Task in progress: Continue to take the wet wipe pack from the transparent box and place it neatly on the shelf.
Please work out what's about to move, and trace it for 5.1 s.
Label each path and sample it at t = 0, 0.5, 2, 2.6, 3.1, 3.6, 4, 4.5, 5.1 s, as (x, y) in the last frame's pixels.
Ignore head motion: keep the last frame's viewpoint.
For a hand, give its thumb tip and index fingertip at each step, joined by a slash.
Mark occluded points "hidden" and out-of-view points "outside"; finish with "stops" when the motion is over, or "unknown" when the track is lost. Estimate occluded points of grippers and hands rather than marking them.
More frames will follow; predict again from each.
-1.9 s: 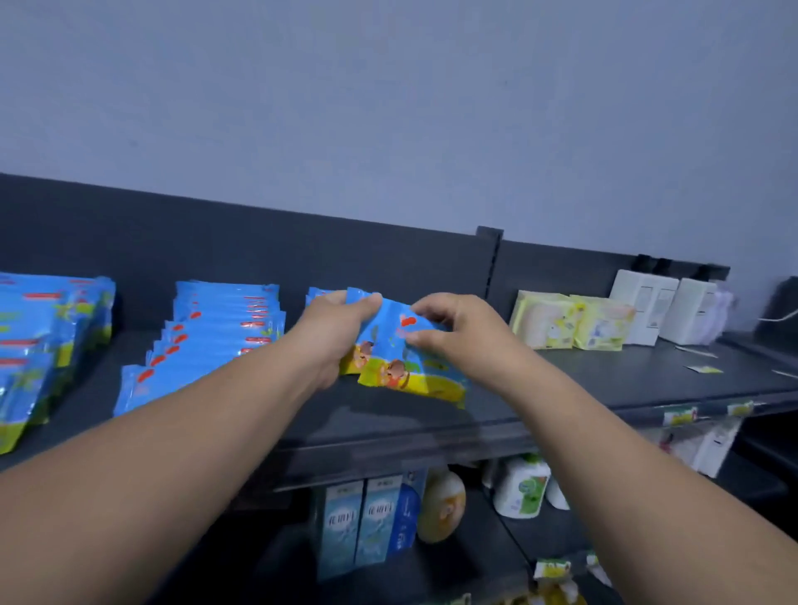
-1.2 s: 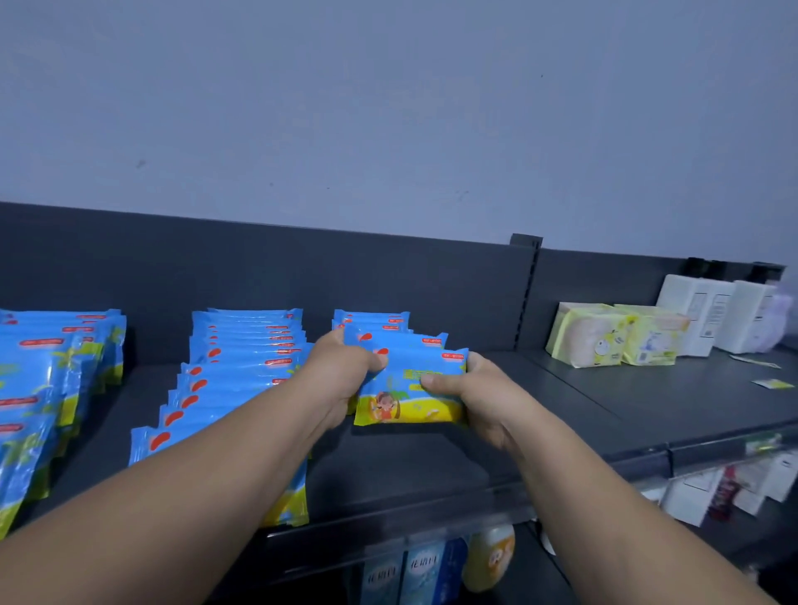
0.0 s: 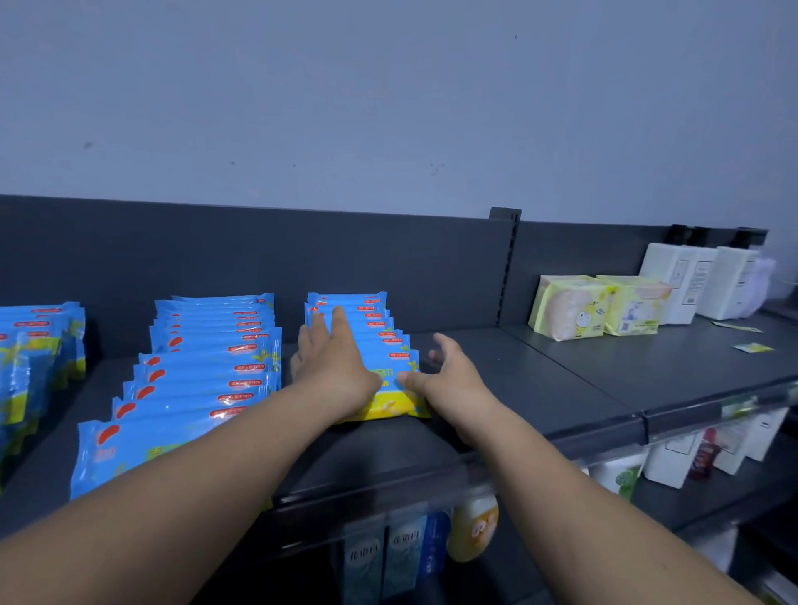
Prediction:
blue and yellow wet wipe pack: (385, 388) (356, 380) stops
blue and yellow wet wipe pack: hidden hidden outside outside outside outside outside outside (498, 430)
blue and yellow wet wipe pack: hidden hidden hidden outside outside outside outside outside (614, 471)
left hand: (374, 376)/(332, 304) (523, 436)/(499, 345) outside outside outside outside outside (655, 581)/(657, 587) (447, 403)/(453, 363)
right hand: (396, 378)/(435, 333) (549, 443)/(566, 381) outside outside outside outside outside outside (602, 458)/(597, 423)

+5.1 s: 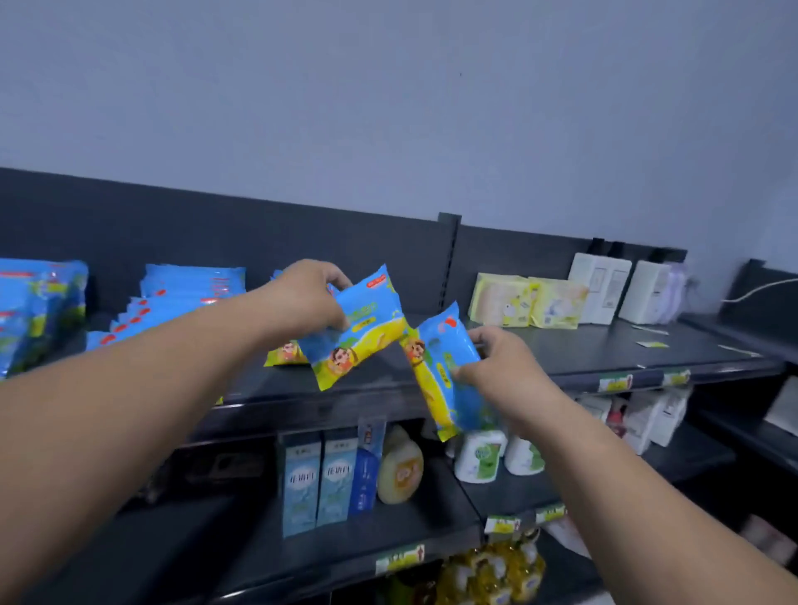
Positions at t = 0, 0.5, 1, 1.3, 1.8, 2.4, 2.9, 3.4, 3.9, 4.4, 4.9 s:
blue and yellow wet wipe pack: (357, 327) (286, 338) (270, 312) (273, 320) hidden hidden hidden hidden hidden hidden hidden
blue and yellow wet wipe pack: (445, 372) (348, 323) (309, 359) stops
left hand: (346, 329)/(353, 302) (304, 327)/(316, 312) (297, 307)/(307, 299) (311, 309)/(320, 298) (382, 338)/(387, 300) (532, 534)/(528, 466) outside outside outside outside outside
right hand: (453, 375)/(452, 351) (364, 324)/(349, 306) (317, 349)/(308, 325) (325, 330)/(327, 309) (420, 358)/(432, 318) (578, 563)/(590, 510) outside outside outside outside outside

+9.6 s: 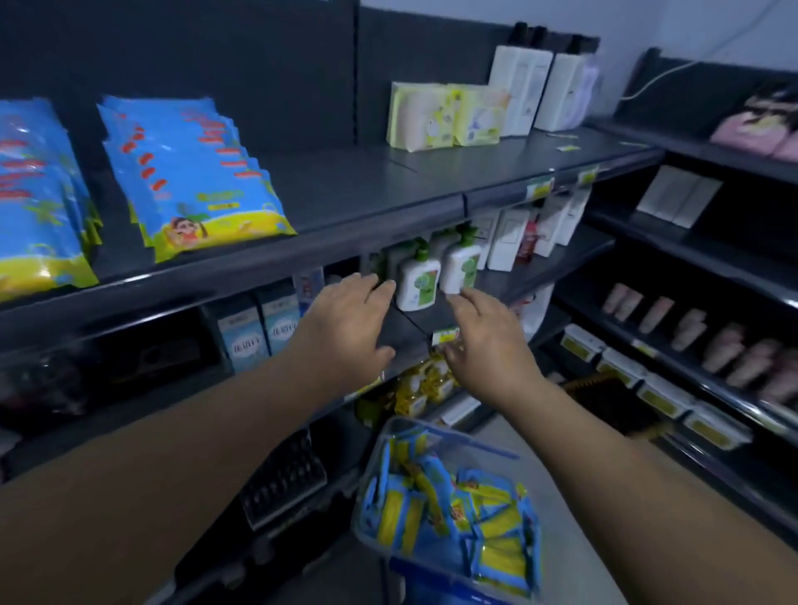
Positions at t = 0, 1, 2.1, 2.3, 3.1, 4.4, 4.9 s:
blue and yellow wet wipe pack: hidden hidden (430, 511) (446, 495) (509, 336) (335, 84) (300, 104)
blue and yellow wet wipe pack: hidden (448, 481) (458, 477) (476, 461) (583, 317) (338, 123) (309, 138)
left hand: (394, 351)/(387, 276) (437, 495)/(429, 453) (422, 492)/(424, 483) (431, 476)/(439, 469) (514, 301)/(498, 328) (316, 103)/(299, 85) (279, 115)/(262, 96)
right hand: (440, 342)/(450, 289) (461, 492)/(470, 463) (462, 485)/(464, 489) (480, 471)/(487, 477) (601, 301)/(581, 303) (357, 118)/(364, 98) (320, 128)/(333, 108)

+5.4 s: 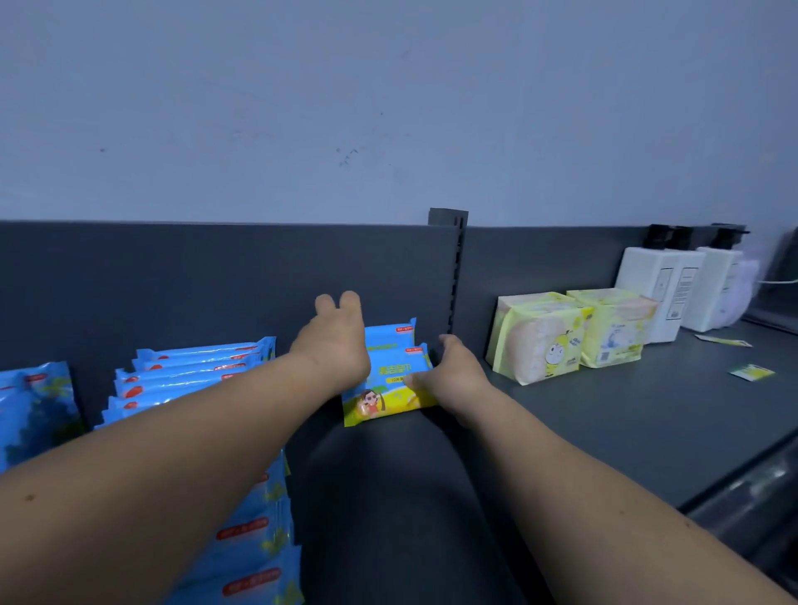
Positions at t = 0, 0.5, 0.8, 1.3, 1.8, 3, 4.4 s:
blue and yellow wet wipe pack: (388, 337) (371, 351) stops
blue and yellow wet wipe pack: (388, 387) (392, 401) (395, 411) stops
left hand: (353, 359)/(349, 313) (521, 456)/(480, 361) outside/(677, 535) outside outside outside outside
right hand: (408, 379)/(444, 335) (546, 436)/(566, 372) outside outside outside outside outside

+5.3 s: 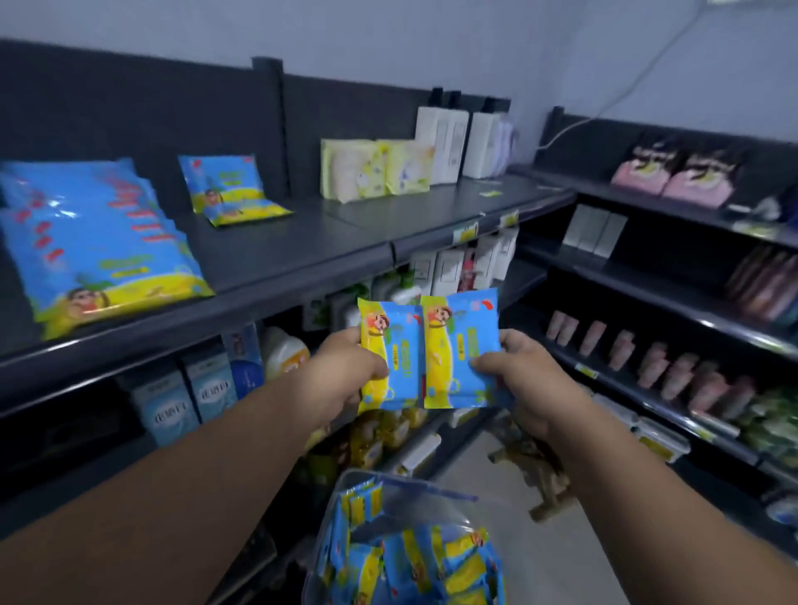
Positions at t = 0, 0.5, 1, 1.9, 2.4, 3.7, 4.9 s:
blue and yellow wet wipe pack: (390, 354) (379, 261) (320, 201) (213, 205) (206, 219) (227, 161) hidden
blue and yellow wet wipe pack: (461, 349) (431, 290) (382, 222) (263, 200) (249, 204) (240, 185) (287, 207)
left hand: (384, 370)/(390, 348) (409, 270)/(405, 263) (355, 208)/(351, 209) (233, 185)/(221, 189) (224, 204)/(201, 202) (221, 198)/(172, 135) (410, 374)/(401, 319)
right hand: (467, 365)/(470, 350) (437, 293)/(430, 275) (376, 233)/(362, 232) (269, 209)/(270, 195) (259, 210)/(258, 192) (256, 200)/(282, 164) (458, 368)/(451, 323)

